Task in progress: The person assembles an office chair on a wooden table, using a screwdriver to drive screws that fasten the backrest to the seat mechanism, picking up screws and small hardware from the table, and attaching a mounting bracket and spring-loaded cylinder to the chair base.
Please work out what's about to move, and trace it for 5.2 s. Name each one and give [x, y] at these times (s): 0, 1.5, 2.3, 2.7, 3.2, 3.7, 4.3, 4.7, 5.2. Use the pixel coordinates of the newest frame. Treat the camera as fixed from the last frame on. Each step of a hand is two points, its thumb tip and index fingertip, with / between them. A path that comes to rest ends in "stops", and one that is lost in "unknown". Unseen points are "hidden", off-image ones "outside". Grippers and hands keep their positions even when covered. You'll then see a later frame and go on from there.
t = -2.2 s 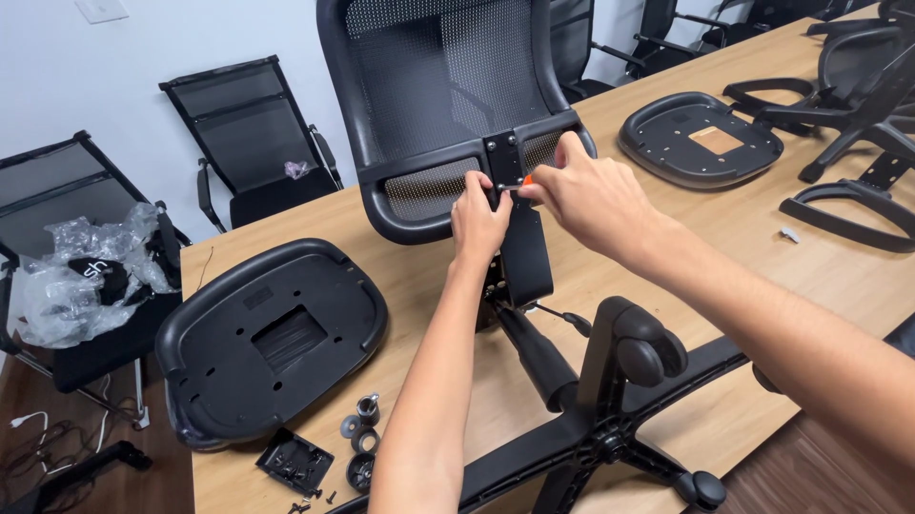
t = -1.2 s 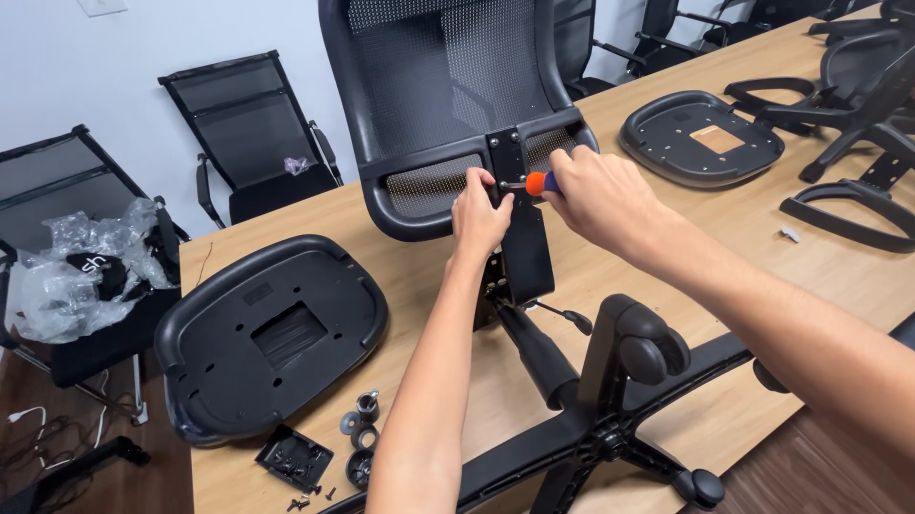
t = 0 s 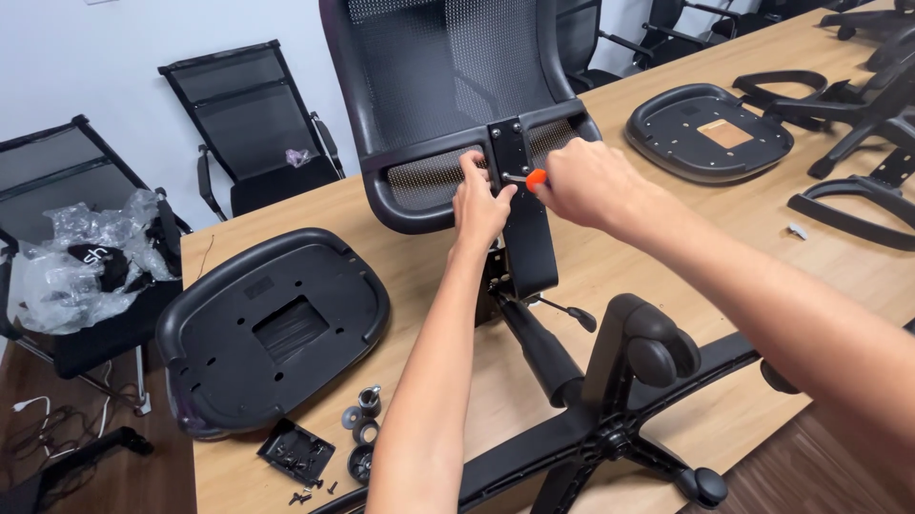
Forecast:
orange and blue screwdriver: [538, 180] [550, 211] [598, 225] [566, 248] [342, 383] [252, 466] [274, 496] [281, 489] [264, 484]
partly assembled mesh office chair: [523, 257] [515, 276] [543, 304] [558, 319] [547, 262] stops
black rectangular plastic cover: [296, 451] [296, 451] [296, 451] [296, 451] [296, 451] [296, 451] [289, 449] [290, 452] [268, 450]
left hand: [513, 186]/[481, 157] [518, 213]/[489, 180] [547, 279]/[526, 245] [528, 295]/[523, 276] [332, 390]/[337, 362] [217, 451]/[252, 441] [270, 458]/[278, 475] [280, 454]/[284, 463] [268, 456]/[259, 454]
right hand: [540, 187]/[566, 186] [548, 219]/[587, 217] [604, 238]/[605, 234] [579, 267]/[580, 263] [349, 419]/[343, 391] [267, 464]/[271, 447] [303, 434]/[313, 426] [304, 436]/[310, 430] [288, 437]/[286, 424]

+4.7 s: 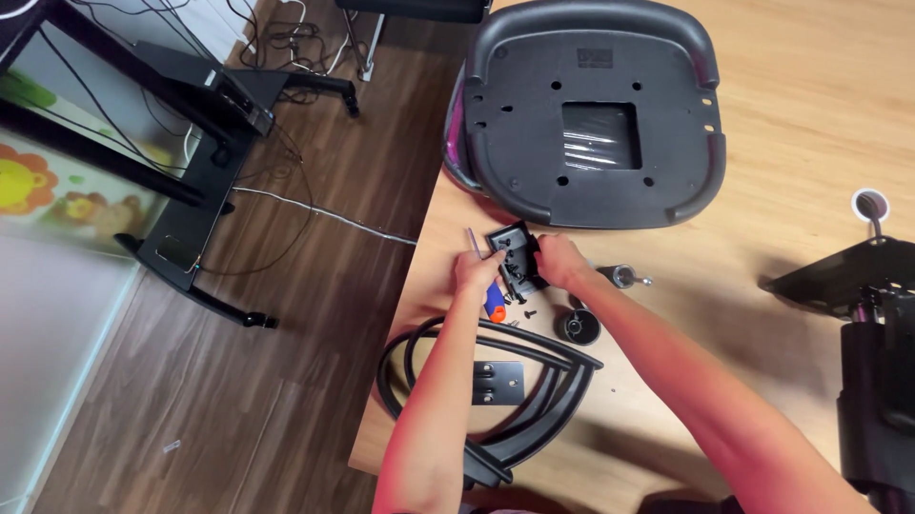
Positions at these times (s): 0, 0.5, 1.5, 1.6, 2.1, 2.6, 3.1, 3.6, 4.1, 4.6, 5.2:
orange and blue screwdriver: [488, 280] [484, 269] [482, 273] [482, 276] [481, 281] [565, 278] outside outside outside outside outside
partly assembled mesh office chair: [872, 286] [872, 286] [872, 286] [872, 286] [872, 286] [872, 286] [872, 286] [872, 286] [872, 286] [872, 286] outside
black rectangular plastic cover: [516, 258] [510, 247] [505, 241] [503, 245] [508, 249] [638, 263] outside outside outside outside outside
left hand: [504, 251]/[502, 261] [504, 250]/[494, 240] [491, 246]/[489, 242] [492, 253]/[488, 243] [497, 244]/[494, 246] [600, 219]/[599, 227] outside outside outside outside outside
right hand: [536, 255]/[541, 253] [534, 251]/[537, 237] [525, 257]/[528, 229] [525, 258]/[526, 233] [537, 264]/[538, 241] [671, 275]/[626, 241] outside unknown

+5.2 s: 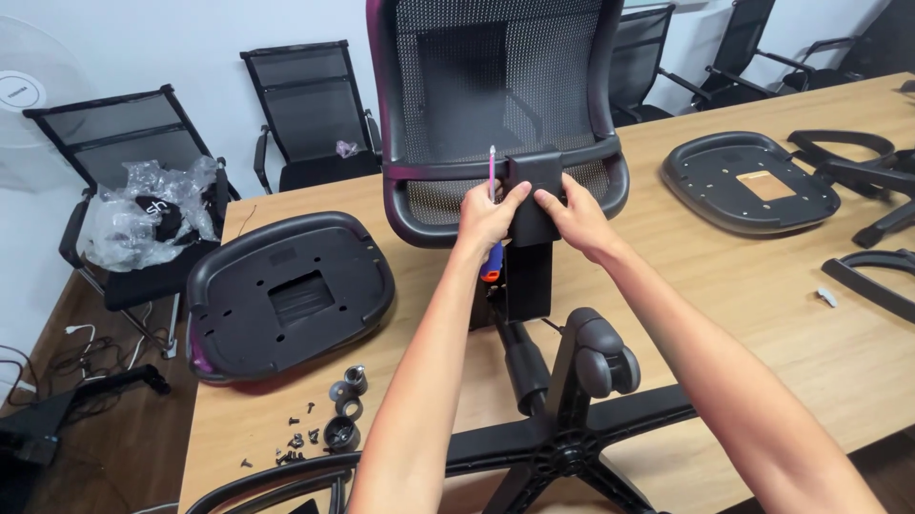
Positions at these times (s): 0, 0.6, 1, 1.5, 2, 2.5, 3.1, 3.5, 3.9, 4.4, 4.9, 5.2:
orange and blue screwdriver: [492, 228] [491, 224] [494, 226] [503, 220] [499, 237] [498, 232] [512, 218] [512, 220] [511, 260] [506, 260] [500, 265] [464, 276]
partly assembled mesh office chair: [525, 281] [524, 282] [525, 281] [529, 286] [532, 286] [533, 283] [545, 270] [556, 250] [545, 252] [540, 261] stops
black rectangular plastic cover: [535, 196] [532, 198] [534, 197] [537, 201] [537, 198] [540, 191] [542, 176] [527, 158] [514, 163] [504, 186] [503, 183] [505, 179]
left hand: [526, 185]/[521, 181] [523, 186]/[520, 186] [528, 189]/[517, 190] [529, 216]/[506, 198] [531, 201]/[514, 195] [536, 201]/[519, 197] [538, 180]/[521, 171] [531, 202]/[517, 199] [538, 230]/[527, 221] [528, 228]/[522, 231] [515, 225]/[513, 235] [453, 249]/[462, 247]
right hand: [538, 192]/[534, 180] [535, 194]/[546, 176] [536, 196]/[547, 178] [535, 212]/[545, 182] [549, 189]/[541, 191] [548, 182]/[544, 182] [547, 250]/[542, 246] [549, 217]/[538, 205] [535, 202]/[524, 199] [528, 204]/[517, 208] [529, 208]/[539, 210] [477, 245]/[475, 244]

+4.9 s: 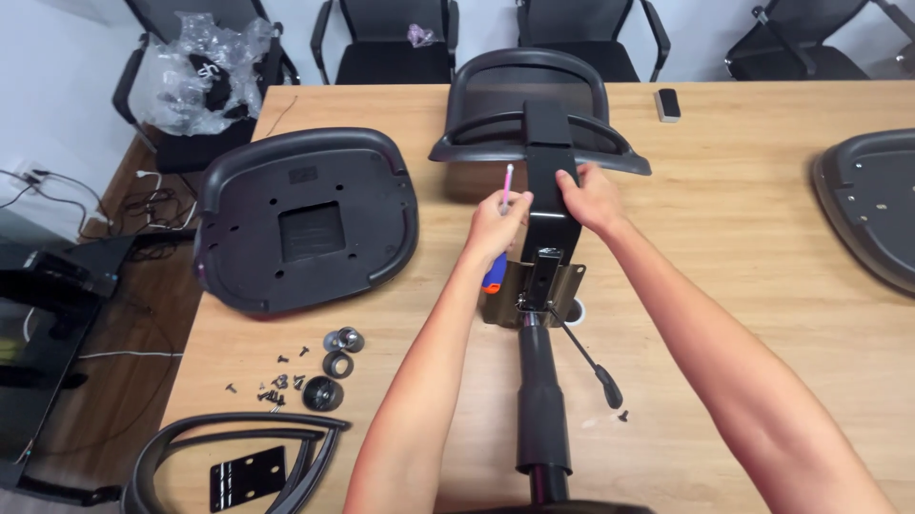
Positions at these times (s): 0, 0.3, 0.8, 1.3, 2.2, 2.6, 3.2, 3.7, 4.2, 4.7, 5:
orange and blue screwdriver: [500, 238] [455, 241] [382, 284] [393, 294] [394, 314] [401, 320] [419, 288] [516, 281] [587, 290] stops
long silver bolt: [349, 336] [349, 336] [349, 336] [349, 336] [349, 336] [341, 315] [411, 236] [491, 198] [529, 207] [541, 254] [547, 280]
left hand: [529, 195]/[527, 204] [449, 206]/[462, 204] [377, 242]/[393, 243] [386, 261]/[396, 265] [334, 322]/[336, 298] [348, 319]/[347, 314] [410, 221]/[415, 225] [496, 187]/[505, 195] [533, 208]/[534, 212] [535, 227]/[529, 237] [544, 244]/[540, 244]
right hand: [560, 172]/[575, 174] [469, 214]/[471, 209] [376, 283]/[375, 267] [384, 299]/[383, 280] [388, 320]/[387, 310] [396, 324]/[394, 316] [405, 291]/[408, 281] [501, 267]/[502, 274] [570, 273]/[571, 274] [562, 272]/[568, 266] [564, 272]/[566, 267]

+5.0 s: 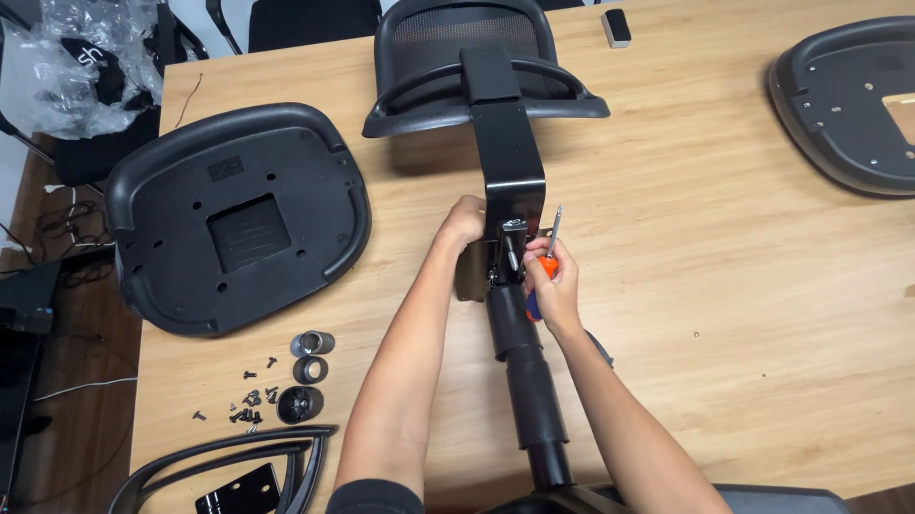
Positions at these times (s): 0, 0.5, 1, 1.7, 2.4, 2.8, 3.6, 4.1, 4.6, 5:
orange and blue screwdriver: [548, 267] [534, 275] [536, 275] [416, 300] [383, 336] [382, 348] [381, 349] [381, 348] [382, 344] [386, 341]
long silver bolt: [512, 254] [517, 288] [507, 288] [492, 270] stops
black plastic sleeve ring: [310, 370] [310, 370] [310, 370] [310, 370] [310, 370] [310, 370] [310, 370] [310, 370] [310, 370] [297, 357]
short metal coil spring: [319, 343] [319, 343] [319, 343] [319, 343] [316, 328] [316, 327] [316, 327] [312, 327] [300, 334] [319, 335]
left hand: [503, 217]/[499, 217] [487, 196]/[490, 223] [490, 263]/[481, 221] [387, 264]/[398, 245] [322, 346]/[292, 319] [331, 365]/[295, 337] [280, 370]/[287, 337] [317, 338]/[300, 321] [308, 342]/[291, 327] [329, 352]/[303, 323]
right hand: [526, 253]/[529, 247] [505, 266]/[517, 279] [510, 263]/[510, 277] [409, 312]/[396, 290] [375, 349]/[377, 342] [373, 360]/[378, 351] [375, 360]/[378, 354] [374, 359]/[379, 352] [376, 355]/[378, 348] [379, 350]/[378, 344]

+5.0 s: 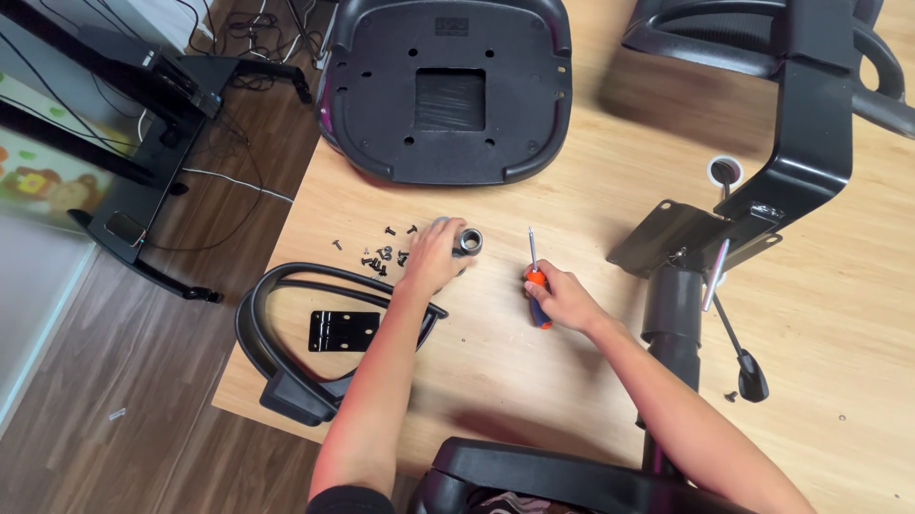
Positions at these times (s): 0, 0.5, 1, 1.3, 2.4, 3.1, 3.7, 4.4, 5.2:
orange and blue screwdriver: [536, 278] [537, 273] [637, 253] [712, 274] [754, 279] [734, 291] [727, 288] [740, 282] [752, 285]
long silver bolt: [716, 274] [716, 274] [716, 274] [716, 274] [716, 274] [716, 274] [716, 274] [721, 256] [714, 274]
black plastic sleeve ring: [448, 249] [444, 231] [629, 198] [710, 229] [720, 277] [714, 274] [713, 265] [713, 259] [717, 250]
left hand: [475, 262]/[461, 223] [455, 244]/[436, 216] [644, 223]/[622, 171] [730, 250]/[703, 197] [699, 304]/[729, 256] [704, 302]/[725, 248] [740, 278]/[738, 186] [745, 265]/[746, 171] [724, 218]/[739, 178]
right hand: [527, 284]/[525, 278] [527, 278]/[524, 272] [631, 232]/[621, 235] [747, 242]/[714, 248] [733, 253]/[725, 247] [734, 249]/[721, 261] [730, 258]/[721, 260] [714, 278]/[722, 263] [730, 264]/[733, 254]

